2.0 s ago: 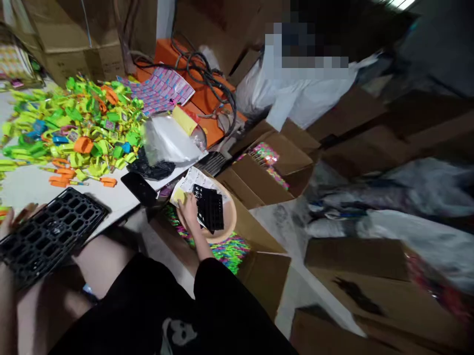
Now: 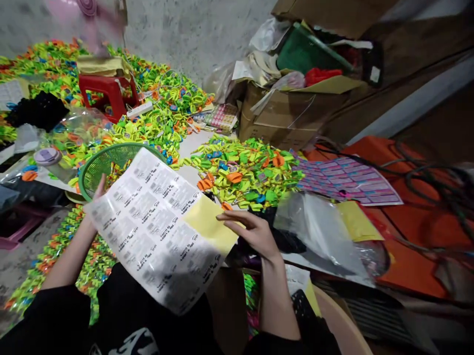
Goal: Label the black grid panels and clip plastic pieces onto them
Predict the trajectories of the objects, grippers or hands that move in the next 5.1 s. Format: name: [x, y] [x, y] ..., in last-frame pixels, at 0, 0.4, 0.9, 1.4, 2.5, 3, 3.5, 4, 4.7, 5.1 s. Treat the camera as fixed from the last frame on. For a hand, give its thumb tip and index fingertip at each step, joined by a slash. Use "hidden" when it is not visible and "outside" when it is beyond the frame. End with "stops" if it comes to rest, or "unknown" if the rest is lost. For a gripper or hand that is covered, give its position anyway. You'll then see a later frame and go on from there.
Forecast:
white label sheet with yellow backing: [159, 229] [169, 263] [160, 266] [165, 272] [165, 271] [163, 271] [168, 250] stops
white printed label: hidden hidden hidden hidden hidden hidden [181, 236] [188, 211] [177, 207] [179, 209]
right hand: [225, 223]/[220, 215] [201, 234]/[194, 228] [202, 237]/[203, 234] [187, 248]/[187, 248] [171, 237]/[171, 239] [182, 242]/[182, 248] [193, 238]/[182, 227] [198, 202]/[201, 212] [185, 206]/[179, 217] [187, 207]/[181, 219]

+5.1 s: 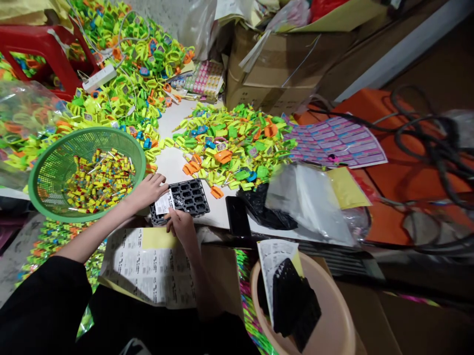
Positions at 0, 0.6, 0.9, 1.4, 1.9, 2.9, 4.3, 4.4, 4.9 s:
black grid panel: [181, 200] [181, 200] [181, 200] [181, 200] [186, 193] [178, 172] stops
white printed label: [164, 202] [164, 201] [163, 203] [165, 205] [169, 196] [168, 172] stops
left hand: [168, 190]/[166, 189] [168, 191]/[163, 186] [167, 191]/[169, 185] [171, 190]/[169, 186] [159, 176]/[162, 169] [125, 247]/[126, 235] [161, 233]/[170, 218] [165, 233]/[170, 215] [169, 238]/[174, 221]
right hand: [169, 207]/[165, 220] [170, 208]/[166, 223] [159, 216]/[158, 203] [174, 222]/[161, 214] [184, 215]/[167, 208] [145, 236]/[142, 230] [167, 201]/[169, 196] [166, 200]/[168, 196] [167, 195]/[167, 191]

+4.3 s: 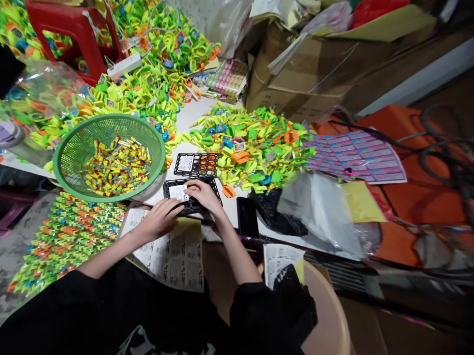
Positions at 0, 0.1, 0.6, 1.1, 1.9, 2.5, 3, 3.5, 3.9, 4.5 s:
black grid panel: [192, 195] [192, 195] [192, 195] [193, 195] [199, 169] stops
white printed label: [178, 193] [178, 193] [178, 195] [180, 197] [185, 166] [184, 165] [186, 170] stops
white printed label: hidden hidden hidden hidden hidden hidden hidden [138, 223] [143, 225] [168, 233]
left hand: [176, 221]/[186, 207] [179, 222]/[187, 204] [180, 227]/[188, 211] [189, 210]/[188, 191] [176, 210]/[186, 204] [129, 214]/[127, 212] [135, 212]/[134, 213] [130, 219]/[127, 221] [134, 212]/[129, 220] [135, 208]/[131, 211]
right hand: [184, 191]/[185, 187] [183, 190]/[185, 187] [183, 185]/[183, 182] [186, 180]/[189, 175] [212, 177]/[201, 167] [204, 165]/[202, 161] [149, 215]/[147, 210] [148, 216]/[147, 218] [143, 222]/[142, 224] [176, 230]/[175, 229]

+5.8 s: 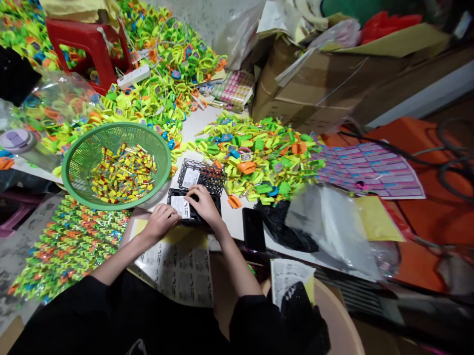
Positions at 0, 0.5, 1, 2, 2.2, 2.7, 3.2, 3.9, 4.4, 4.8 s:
white label sheet with yellow backing: [170, 261] [170, 261] [170, 261] [172, 259] [169, 257] [172, 259] [167, 254] [163, 252] [157, 251] [158, 261]
black grid panel: [193, 206] [193, 206] [193, 206] [193, 207] [192, 207] [204, 175] stops
white printed label: [180, 206] [180, 206] [179, 207] [177, 207] [178, 207] [194, 172] [189, 181] stops
left hand: [179, 218]/[180, 219] [177, 218]/[179, 218] [178, 224]/[181, 212] [170, 250]/[185, 249] [140, 234]/[140, 226] [135, 252]/[126, 250] [127, 248]/[124, 250] [130, 239]/[126, 240] unknown
right hand: [186, 195]/[187, 199] [185, 195]/[185, 199] [184, 195]/[185, 199] [188, 193]/[186, 189] [192, 192]/[192, 193] [211, 163]/[209, 161] [213, 172]/[212, 166] [190, 251]/[195, 235] [189, 241]/[187, 231] [196, 251]/[192, 242]

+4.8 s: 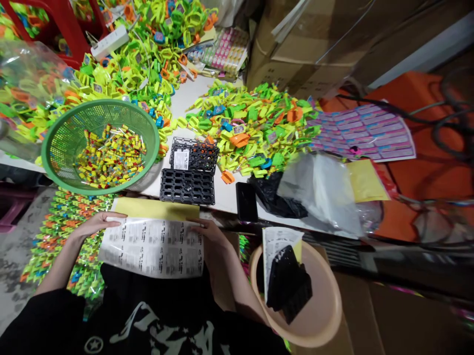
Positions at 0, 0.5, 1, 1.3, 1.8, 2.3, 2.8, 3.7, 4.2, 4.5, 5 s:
white label sheet with yellow backing: [153, 240] [158, 230] [161, 270] [154, 248] [155, 246] stops
white printed label: hidden hidden hidden hidden hidden hidden [192, 221] [206, 218] [173, 194] [173, 190] [173, 188]
left hand: [122, 225]/[126, 219] [107, 227]/[112, 219] [118, 227]/[117, 231] [128, 218]/[126, 215] [181, 243]/[179, 222] [184, 243]/[188, 228] [183, 242]/[190, 229] [188, 243]/[193, 235] [170, 203]/[173, 199] [169, 199]/[174, 196] [170, 195]/[175, 193]
right hand: [189, 227]/[186, 220] [219, 226]/[216, 229] [203, 222]/[204, 228] [187, 215]/[187, 215] [187, 212]/[186, 210] [190, 212]/[186, 210] [190, 214]/[186, 213] [214, 214]/[216, 212] [179, 187]/[182, 185] [178, 178]/[181, 180] [178, 175]/[179, 178]

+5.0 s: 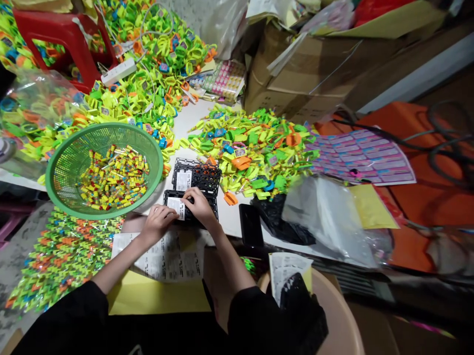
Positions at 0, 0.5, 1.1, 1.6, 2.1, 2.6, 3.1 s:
black grid panel: [190, 207] [189, 208] [199, 193] [199, 178] stops
white printed label: [176, 208] [175, 209] [185, 192] [188, 177] stops
left hand: [174, 220]/[179, 217] [174, 237]/[179, 222] [169, 248]/[177, 239] [174, 267]/[175, 247] [181, 282]/[191, 267] [183, 283]/[193, 272] [181, 282]/[193, 273]
right hand: [182, 198]/[183, 201] [182, 195]/[180, 192] [192, 180]/[190, 177] [192, 190]/[189, 181] [185, 235]/[182, 230] [181, 235]/[179, 233] [180, 235]/[178, 234]

